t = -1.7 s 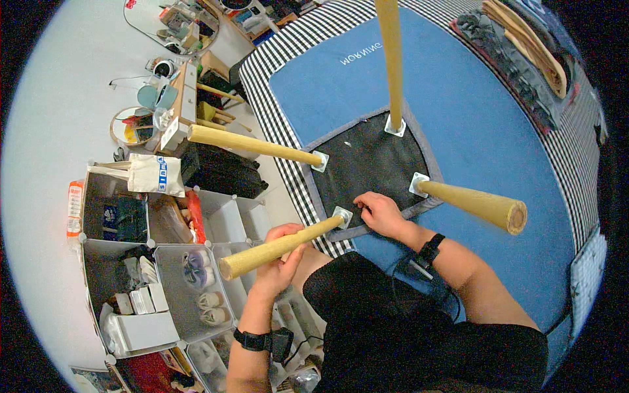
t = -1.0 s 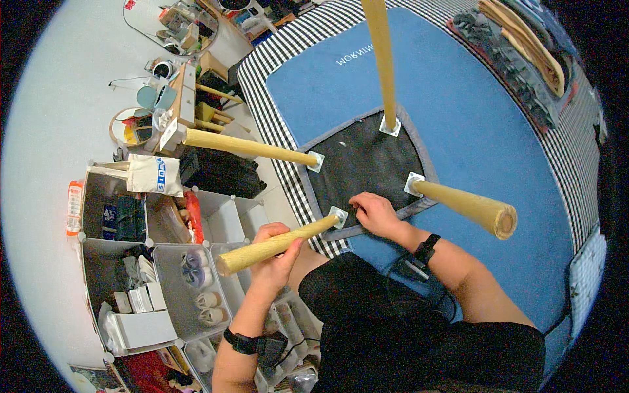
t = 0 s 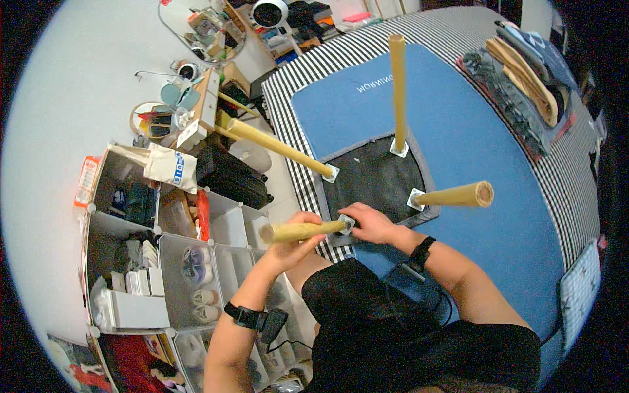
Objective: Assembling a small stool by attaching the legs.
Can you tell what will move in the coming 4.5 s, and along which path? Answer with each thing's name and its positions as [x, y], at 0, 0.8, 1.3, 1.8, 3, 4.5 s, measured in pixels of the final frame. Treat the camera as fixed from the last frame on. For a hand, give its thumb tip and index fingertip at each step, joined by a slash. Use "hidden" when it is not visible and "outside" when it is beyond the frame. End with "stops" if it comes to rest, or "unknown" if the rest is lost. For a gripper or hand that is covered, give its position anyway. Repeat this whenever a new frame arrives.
wooden stool leg: [303, 231] [302, 210] [300, 210] [297, 213] [308, 220] [297, 214]
left hand: [323, 237]/[318, 223] [305, 203]/[302, 205] [306, 209]/[289, 183] [292, 198]/[293, 205] [278, 218]/[292, 241] [267, 191]/[285, 195]
right hand: [353, 228]/[344, 213] [344, 231]/[333, 219] [342, 235]/[335, 226] [362, 216]/[351, 207] [361, 212]/[348, 203] [305, 234]/[307, 228]

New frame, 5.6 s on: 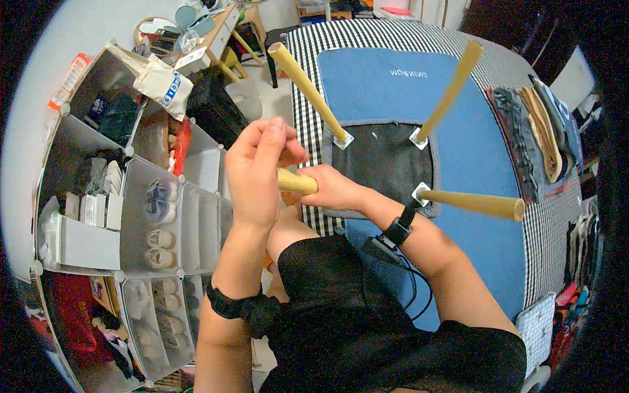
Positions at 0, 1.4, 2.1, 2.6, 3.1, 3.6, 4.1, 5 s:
wooden stool leg: [293, 183] [349, 176] [342, 175] [341, 170] [336, 161] [324, 161] [334, 172] [340, 190]
wooden stool leg: [472, 202] [472, 202] [472, 202] [472, 202] [473, 168] [472, 172] [466, 167] [449, 173]
left hand: [274, 118]/[291, 134] [327, 136]/[325, 159] [337, 135]/[334, 133] [328, 150]/[310, 149] [331, 123]/[313, 127] [304, 162]/[295, 151] [304, 173]/[316, 152] [313, 199]/[317, 176]
right hand: [296, 198]/[297, 190] [353, 201]/[344, 193] [339, 202]/[343, 191] [389, 229]/[392, 215] [441, 169]/[447, 167] [450, 166]/[454, 171] [439, 165]/[442, 170] [427, 171]/[433, 173]

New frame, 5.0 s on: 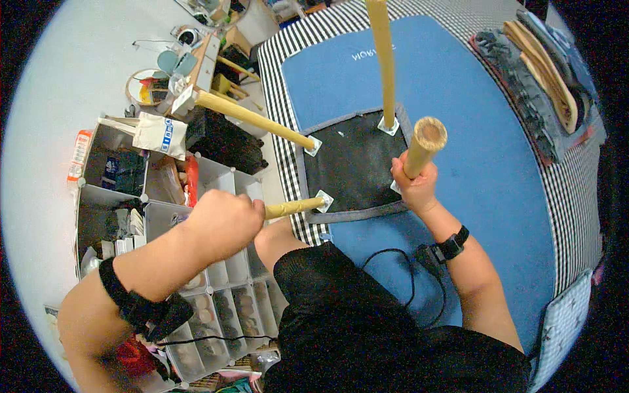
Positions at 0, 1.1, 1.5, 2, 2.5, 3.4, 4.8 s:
wooden stool leg: [279, 209] [278, 213] [268, 212] [274, 202] [268, 193] [274, 182] [282, 175]
wooden stool leg: [417, 159] [425, 157] [427, 146] [441, 177] [437, 178] [420, 148] [434, 144]
left hand: [251, 224]/[255, 202] [261, 223]/[260, 206] [259, 200]/[239, 204] [254, 220]/[238, 209] [248, 206]/[237, 191] [286, 176]/[279, 165] [298, 178]/[294, 175]
right hand: [394, 162]/[401, 162] [398, 161]/[406, 161] [401, 152]/[410, 152] [401, 169]/[410, 173] [396, 175]/[407, 173] [403, 160]/[404, 147] [421, 127]/[427, 142]

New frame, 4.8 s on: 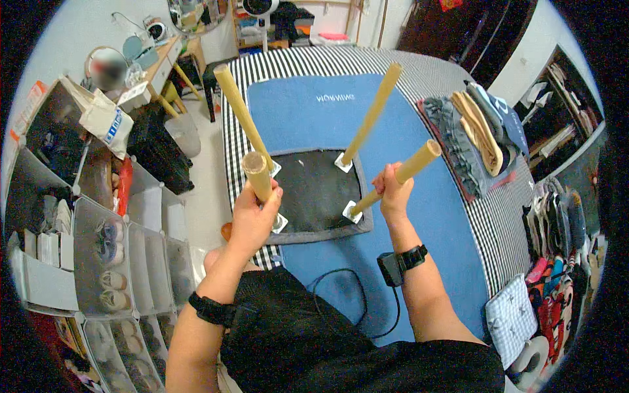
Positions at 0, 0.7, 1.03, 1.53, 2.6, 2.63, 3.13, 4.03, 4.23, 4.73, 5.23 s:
right hand: [387, 164]/[389, 176] [367, 192]/[369, 195] [377, 179]/[378, 190] [362, 202]/[363, 182] [356, 213]/[354, 194] [355, 212]/[353, 196] [359, 197]/[359, 193] [352, 202]/[351, 200] [353, 200]/[353, 198] [359, 217]/[356, 199] [357, 213]/[361, 203]

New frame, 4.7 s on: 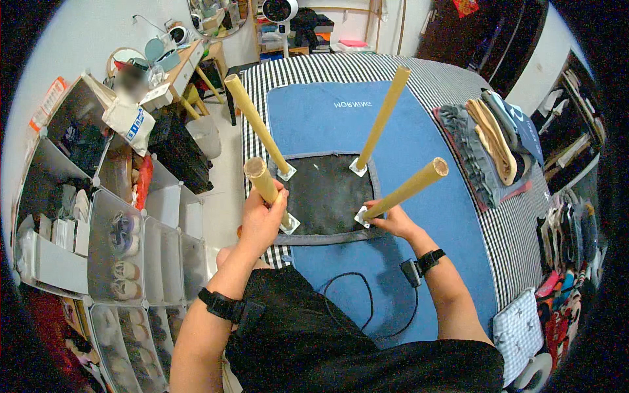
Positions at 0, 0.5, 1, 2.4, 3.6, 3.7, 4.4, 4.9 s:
left hand: [284, 194]/[279, 191] [294, 198]/[289, 196] [254, 193]/[251, 169] [267, 121]/[265, 113] [279, 182]/[266, 180] [277, 182]/[265, 182] [277, 212]/[272, 195] [258, 177]/[254, 185]
right hand: [370, 222]/[367, 204] [368, 219]/[373, 209] [367, 223]/[375, 217] unknown

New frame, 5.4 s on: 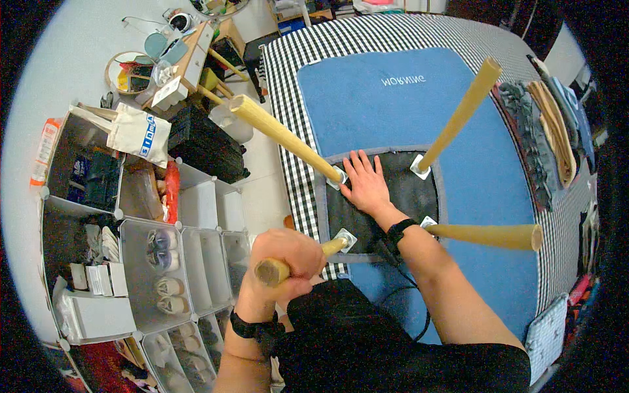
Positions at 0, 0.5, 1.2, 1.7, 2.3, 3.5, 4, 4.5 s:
wooden stool leg: [305, 257] [310, 256] [315, 253] [328, 249] [308, 257] [302, 276] [297, 237] [297, 253]
left hand: [315, 292]/[298, 277] [292, 237]/[288, 246] [293, 252]/[310, 244] [337, 245]/[325, 247] [308, 227]/[300, 228] [294, 267]/[274, 262] [282, 288]/[247, 218] [290, 265]/[286, 252]

